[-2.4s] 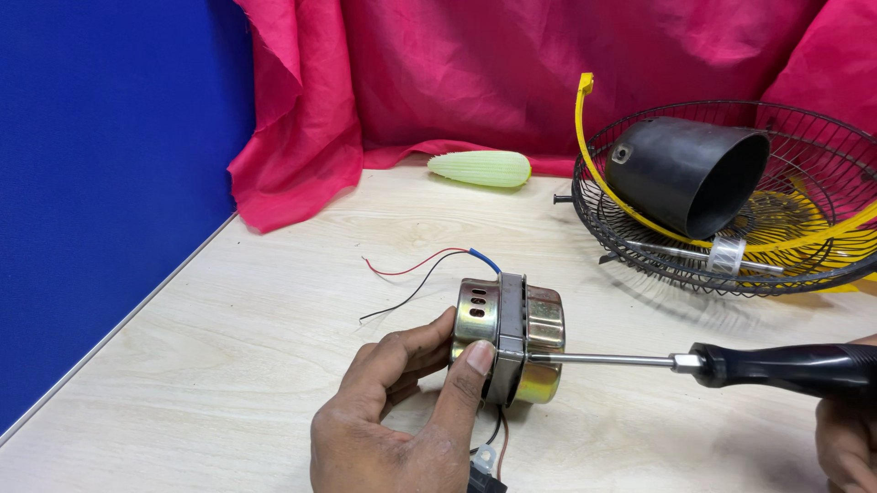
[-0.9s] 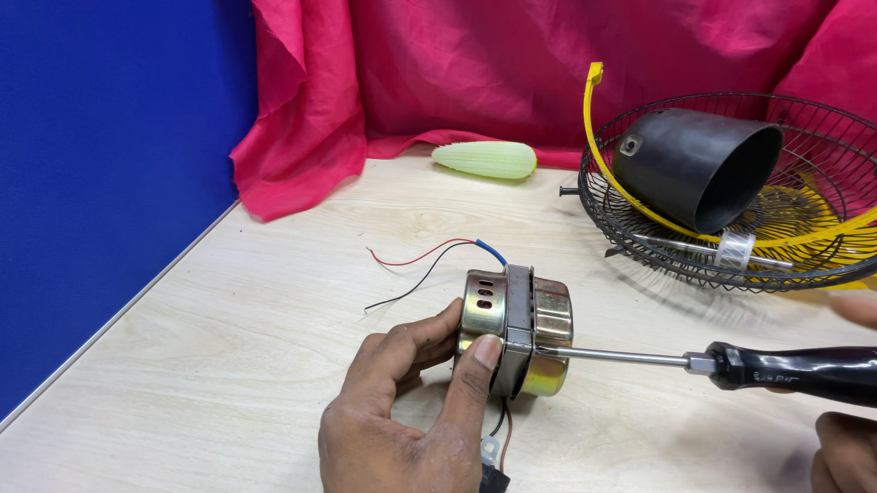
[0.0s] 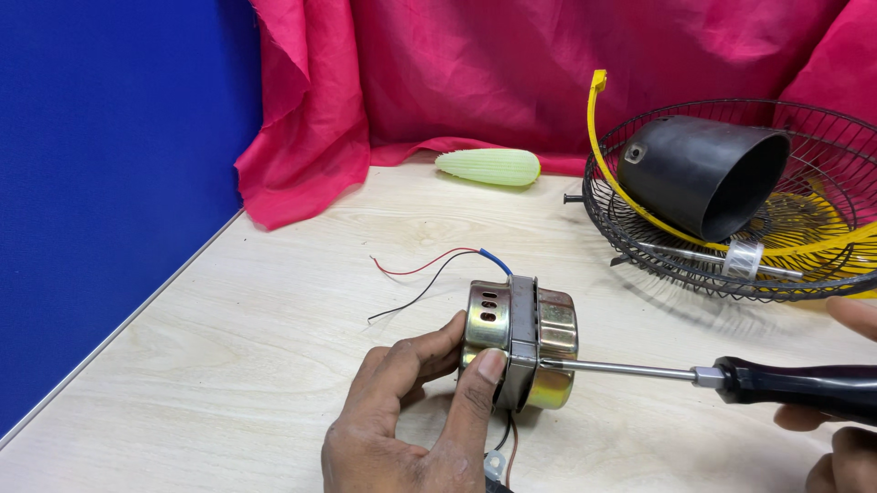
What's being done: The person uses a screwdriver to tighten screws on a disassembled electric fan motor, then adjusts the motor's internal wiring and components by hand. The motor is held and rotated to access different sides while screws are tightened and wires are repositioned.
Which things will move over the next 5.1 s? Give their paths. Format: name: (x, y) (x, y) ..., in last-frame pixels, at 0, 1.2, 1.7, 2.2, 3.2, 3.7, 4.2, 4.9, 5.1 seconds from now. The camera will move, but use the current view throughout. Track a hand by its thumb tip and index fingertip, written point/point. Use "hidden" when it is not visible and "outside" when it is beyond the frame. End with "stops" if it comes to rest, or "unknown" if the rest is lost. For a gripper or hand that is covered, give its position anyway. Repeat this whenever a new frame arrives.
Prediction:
black-handled screwdriver: (754, 382) (756, 383) (757, 387) (757, 391) (756, 415) (759, 433) (756, 414) (750, 385) (744, 403)
right hand: (832, 408)/(833, 346) (850, 416)/(849, 371) unknown

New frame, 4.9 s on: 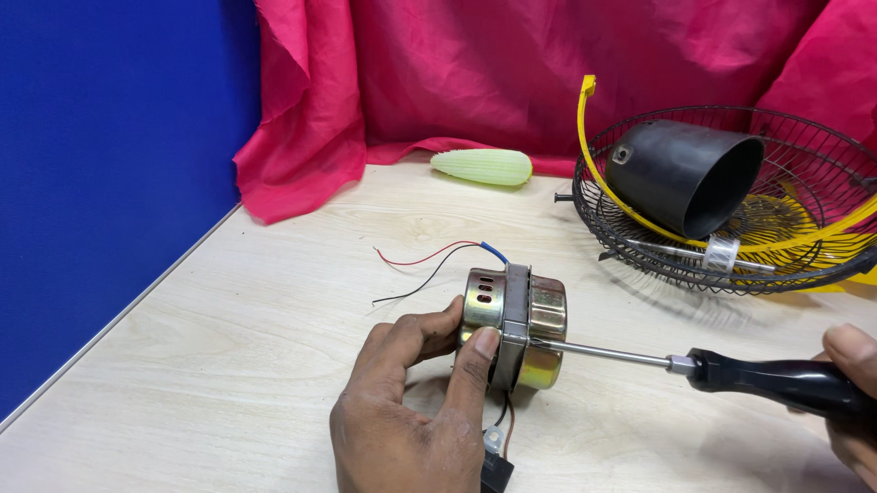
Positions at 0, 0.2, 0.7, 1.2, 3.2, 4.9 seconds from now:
black-handled screwdriver: (726, 373) (721, 390) (725, 373) (731, 375) hidden (735, 402)
right hand: (838, 383)/(824, 361) (837, 374)/(817, 350) (842, 397)/(820, 375) (811, 389)/(801, 381) unknown

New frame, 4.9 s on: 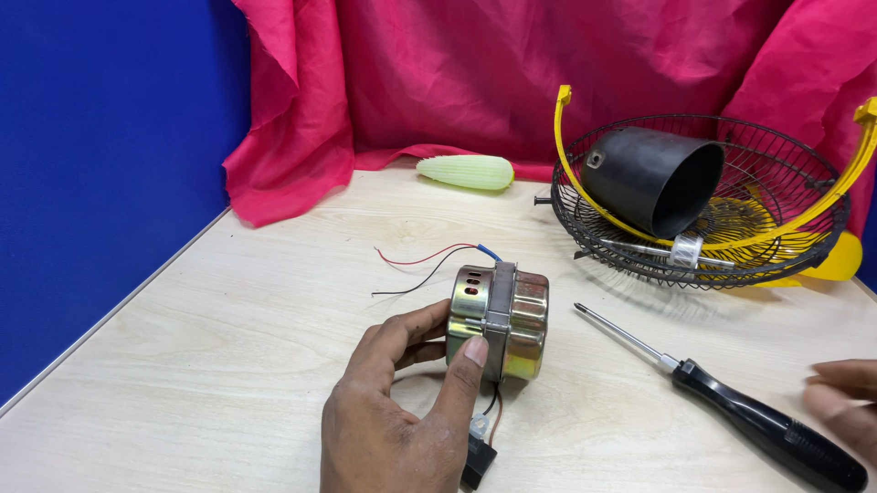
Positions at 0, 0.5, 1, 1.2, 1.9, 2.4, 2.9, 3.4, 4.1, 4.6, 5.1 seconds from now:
small silver bolt: hidden hidden hidden (692, 279) (552, 265) (546, 292) (540, 294) (534, 295) (549, 283) (545, 292) (535, 300)
small silver nut: hidden hidden hidden hidden (550, 265) (545, 292) hidden hidden hidden (539, 292) (528, 293)
left hand: (472, 350)/(444, 322) (477, 358)/(452, 324) (470, 363)/(448, 328) (471, 363)/(448, 330) (540, 320)/(509, 253) (549, 311)/(541, 269) (554, 275)/(524, 277) (532, 283)/(519, 278) (534, 279)/(530, 259) (541, 273)/(518, 279) (526, 292)/(509, 292)

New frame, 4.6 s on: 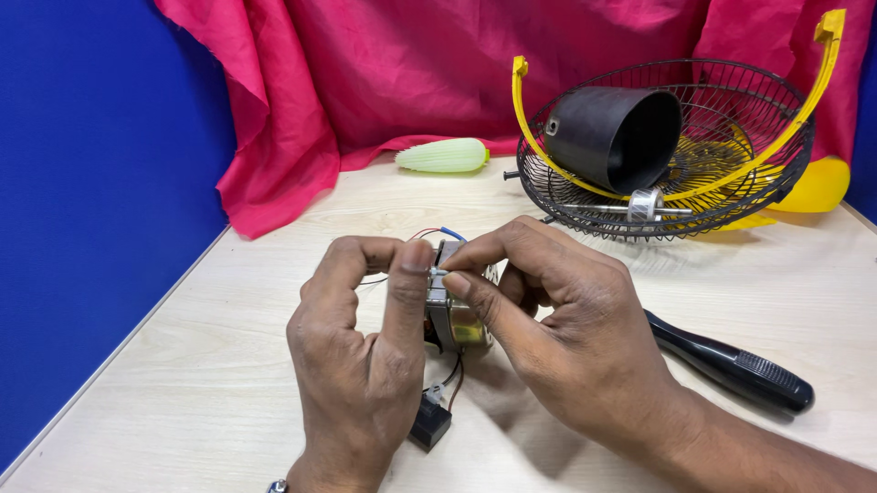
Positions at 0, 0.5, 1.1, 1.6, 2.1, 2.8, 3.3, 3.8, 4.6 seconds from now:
left hand: (429, 254)/(418, 262) (437, 273)/(424, 275) (432, 284)/(419, 267) (422, 287)/(405, 273) (430, 290)/(418, 275) (425, 280)/(419, 275) (423, 285)/(415, 268) (412, 288)/(396, 254) (432, 279)/(423, 272)

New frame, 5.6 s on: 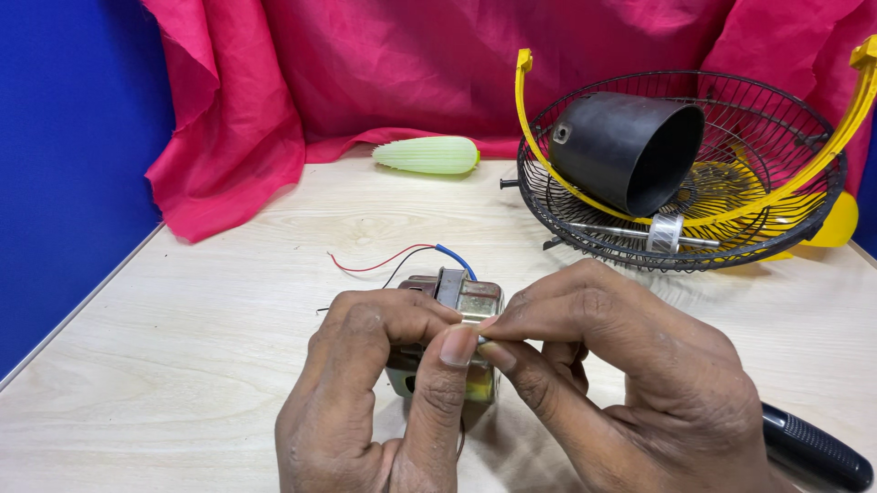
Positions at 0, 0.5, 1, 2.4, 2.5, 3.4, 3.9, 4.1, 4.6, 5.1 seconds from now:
small silver bolt: (481, 338) (479, 331) (480, 333) (483, 341) (483, 343) (482, 358) (477, 361) (482, 361) (476, 352) (522, 267)
left hand: (465, 329)/(457, 342) (468, 334)/(456, 324) (452, 333)/(445, 315) (469, 330)/(451, 339) (467, 331)/(451, 340) (464, 350)/(450, 358) (461, 350)/(446, 355) (456, 350)/(446, 359) (447, 341)/(438, 350) (403, 313)/(399, 297)
right hand: (504, 359)/(503, 325) (505, 351)/(509, 320) (508, 353)/(513, 323) (510, 364)/(509, 328) (510, 366)/(510, 331) (509, 377)/(506, 344) (499, 375)/(488, 349) (492, 386)/(495, 337) (508, 360)/(502, 330) (551, 277)/(540, 262)

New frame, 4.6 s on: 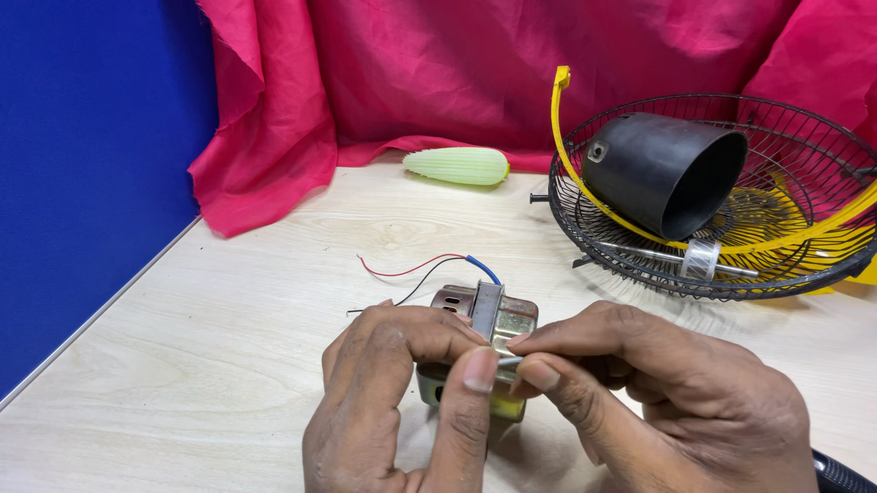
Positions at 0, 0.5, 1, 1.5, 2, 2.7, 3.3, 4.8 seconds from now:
metal fan motor with wires: (478, 352) (478, 352) (478, 352) (478, 352) (486, 360) (493, 378) (475, 358) (501, 349)
small silver bolt: (510, 362) (551, 280) (522, 291) (520, 294) (522, 306) hidden hidden (490, 291)
left hand: (484, 348)/(473, 357) (439, 318)/(435, 302) (439, 276)/(436, 275) (454, 274)/(457, 288) (473, 287)/(475, 295) (466, 272)/(484, 304) (471, 278)/(460, 281) (463, 259)/(475, 268)
right hand: (541, 372)/(535, 341) (580, 291)/(569, 275) (558, 298)/(548, 290) (553, 296)/(541, 295) (541, 306)/(532, 300) (556, 332)/(551, 331) (536, 347)/(518, 346) (564, 337)/(565, 296)

